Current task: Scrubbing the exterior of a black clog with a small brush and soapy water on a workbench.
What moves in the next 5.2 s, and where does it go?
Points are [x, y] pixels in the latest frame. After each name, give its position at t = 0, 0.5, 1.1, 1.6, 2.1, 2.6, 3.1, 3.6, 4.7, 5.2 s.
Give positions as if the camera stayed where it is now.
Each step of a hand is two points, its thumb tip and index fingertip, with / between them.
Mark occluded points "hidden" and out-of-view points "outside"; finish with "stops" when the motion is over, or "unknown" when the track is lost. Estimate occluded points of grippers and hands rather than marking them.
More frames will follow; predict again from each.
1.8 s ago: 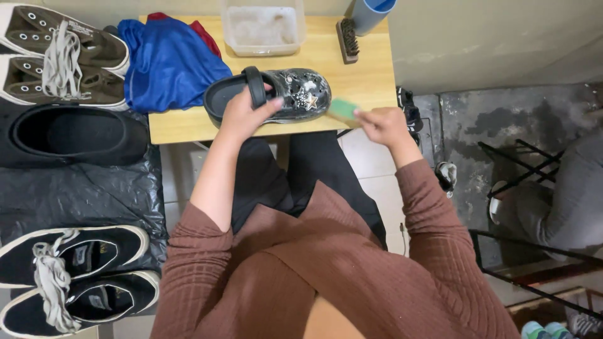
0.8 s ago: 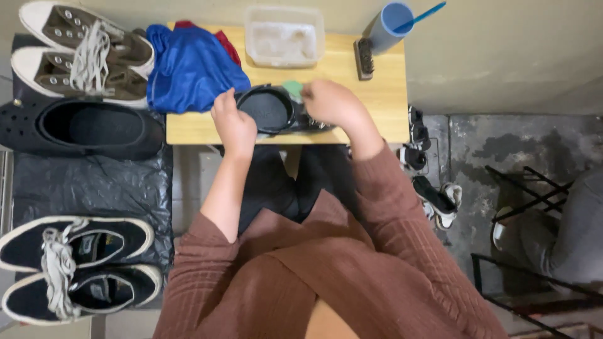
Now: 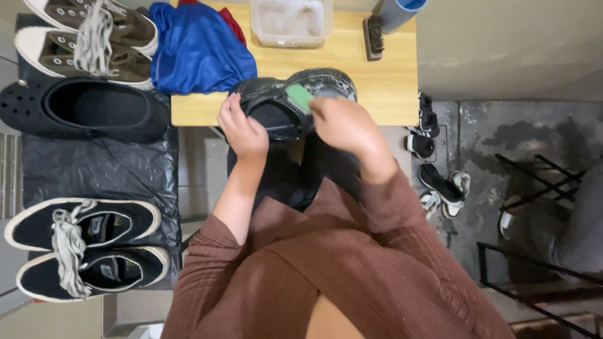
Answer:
black clog with charms: [290, 105] [292, 102] [290, 105] [296, 103] [295, 98] [293, 85] stops
small green scrub brush: [303, 101] [330, 75] [322, 78] [362, 88] [324, 89] [329, 71] [346, 80] [350, 99] [357, 83] [357, 85]
left hand: [242, 121]/[238, 94] [240, 116]/[238, 89] [242, 120]/[238, 97] [241, 120]/[239, 95] [240, 109]/[237, 84] [240, 85]/[239, 66] [242, 83]/[241, 61] [241, 81]/[244, 68] stops
right hand: [317, 113]/[311, 115] [335, 87]/[332, 81] [330, 92]/[325, 86] [366, 97]/[364, 96] [324, 110]/[325, 100] [333, 84]/[331, 80] [351, 95]/[351, 90] [351, 118]/[350, 118] [357, 95]/[356, 96] [355, 96]/[356, 99]

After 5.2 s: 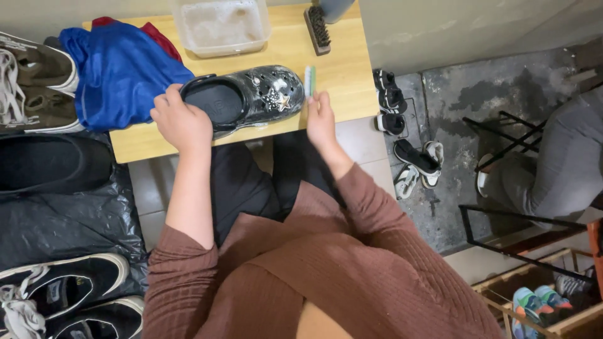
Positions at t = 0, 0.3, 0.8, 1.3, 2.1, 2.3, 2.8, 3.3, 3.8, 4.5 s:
black clog with charms: [244, 99] [245, 99] [244, 100] [245, 99] [237, 101] [237, 101] [233, 106] stops
small green scrub brush: [310, 87] [320, 101] [244, 23] [251, 16] [262, 12] [270, 24] [252, 95] [259, 92] stops
left hand: [180, 106]/[181, 91] [183, 107]/[182, 92] [183, 112]/[182, 88] [187, 110]/[184, 85] [208, 97]/[215, 86] [232, 98]/[229, 84] [254, 121]/[246, 97] [248, 120]/[244, 98] stops
right hand: [310, 98]/[313, 100] [321, 121]/[322, 122] [253, 31]/[251, 37] [258, 33]/[256, 23] [271, 29]/[269, 22] [279, 40]/[276, 42] [256, 117]/[256, 106] [268, 103]/[267, 109] [270, 96]/[267, 104] [266, 104]/[265, 106]

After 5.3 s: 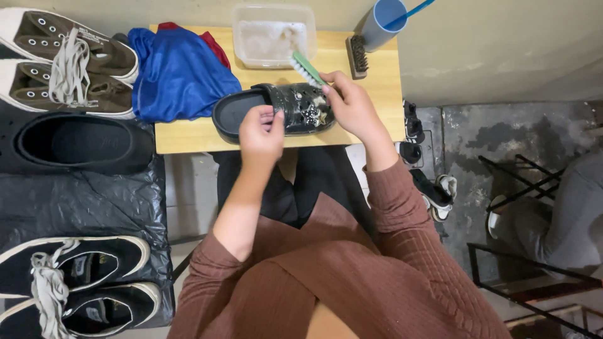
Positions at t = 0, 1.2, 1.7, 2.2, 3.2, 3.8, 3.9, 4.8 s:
small green scrub brush: [312, 73] [262, 94] [263, 88] [264, 111] [262, 84] [268, 111] [263, 89] [267, 91]
left hand: [281, 114]/[272, 112] [264, 117]/[271, 125] [260, 117]/[269, 125] [259, 123]/[260, 131] [258, 116]/[267, 124] stops
right hand: [325, 89]/[317, 79] [271, 94]/[273, 93] [273, 97]/[276, 96] [276, 117]/[282, 118] [271, 91]/[279, 96] [281, 122]/[292, 129] [271, 100]/[282, 106] [276, 106]/[283, 111]

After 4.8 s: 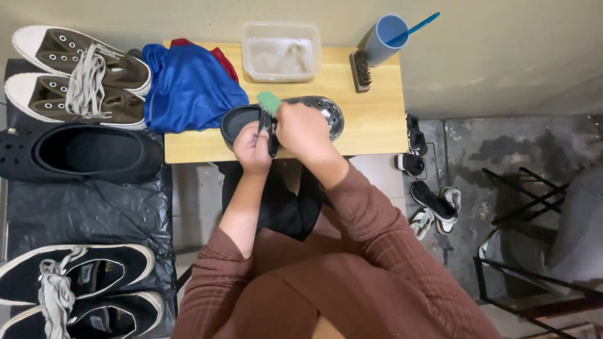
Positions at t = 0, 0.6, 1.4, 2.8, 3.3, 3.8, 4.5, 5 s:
black clog with charms: [278, 121] [282, 122] [283, 127] [291, 122] [291, 122] [282, 125] [290, 124] [293, 122]
small green scrub brush: [272, 105] [299, 60] [283, 107] [285, 138] [282, 126] [278, 100] [284, 151] [285, 145]
left hand: [264, 129]/[268, 137] [264, 128]/[273, 133] [234, 103]/[275, 103] [208, 104]/[275, 94] [210, 103]/[277, 96] [210, 104]/[276, 101] [210, 101]/[278, 100] [213, 99]/[278, 91]
right hand: [281, 119]/[288, 124] [305, 66]/[306, 74] [295, 127]/[297, 127] [296, 152]/[296, 154] [291, 145]/[293, 143] [286, 119]/[289, 118] [294, 163]/[298, 168] [296, 159]/[297, 157]

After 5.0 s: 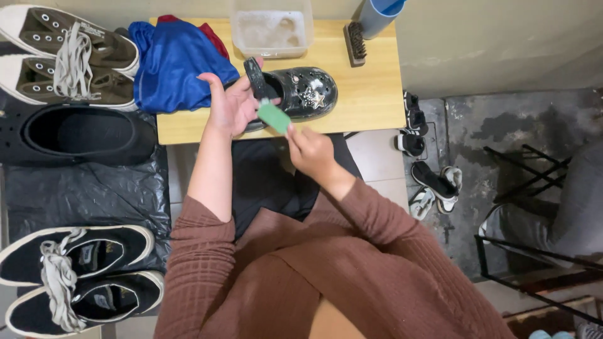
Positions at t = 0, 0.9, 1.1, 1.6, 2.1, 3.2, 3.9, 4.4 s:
black clog with charms: [285, 95] [277, 97] [274, 98] [275, 101] [276, 94] [282, 88] [290, 92] [298, 99]
small green scrub brush: [278, 121] [343, 80] [358, 87] [346, 90] [292, 28] [307, 100] [295, 99] [338, 70]
left hand: [200, 72]/[268, 63] [255, 110]/[251, 94] [244, 141]/[205, 94] [252, 134]/[216, 95] [249, 116]/[230, 103] [263, 114]/[226, 97] [278, 119]/[232, 100] [292, 131]/[247, 97]
right hand: [289, 134]/[290, 132] [349, 99]/[349, 100] [362, 101]/[361, 101] [354, 96]/[347, 102] [305, 32]/[303, 37] [318, 124]/[316, 110] [306, 125]/[301, 114] [338, 89]/[338, 83]

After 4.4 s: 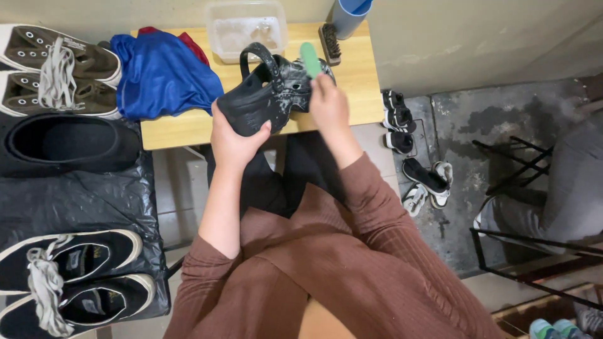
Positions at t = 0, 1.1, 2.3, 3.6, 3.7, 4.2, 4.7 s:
small green scrub brush: [312, 65] [327, 68] [301, 97] [334, 72] [323, 78] [305, 85] [320, 79]
left hand: [270, 124]/[224, 94] [249, 119]/[208, 90] [238, 120]/[200, 84] [261, 122]/[219, 87] [263, 122]/[220, 86] [256, 122]/[214, 89] [249, 117]/[211, 95]
right hand: [313, 83]/[313, 78] [329, 86]/[330, 81] [306, 116]/[307, 112] [332, 89]/[334, 90] [321, 103]/[319, 96] [309, 106]/[308, 98] [320, 108]/[323, 94]

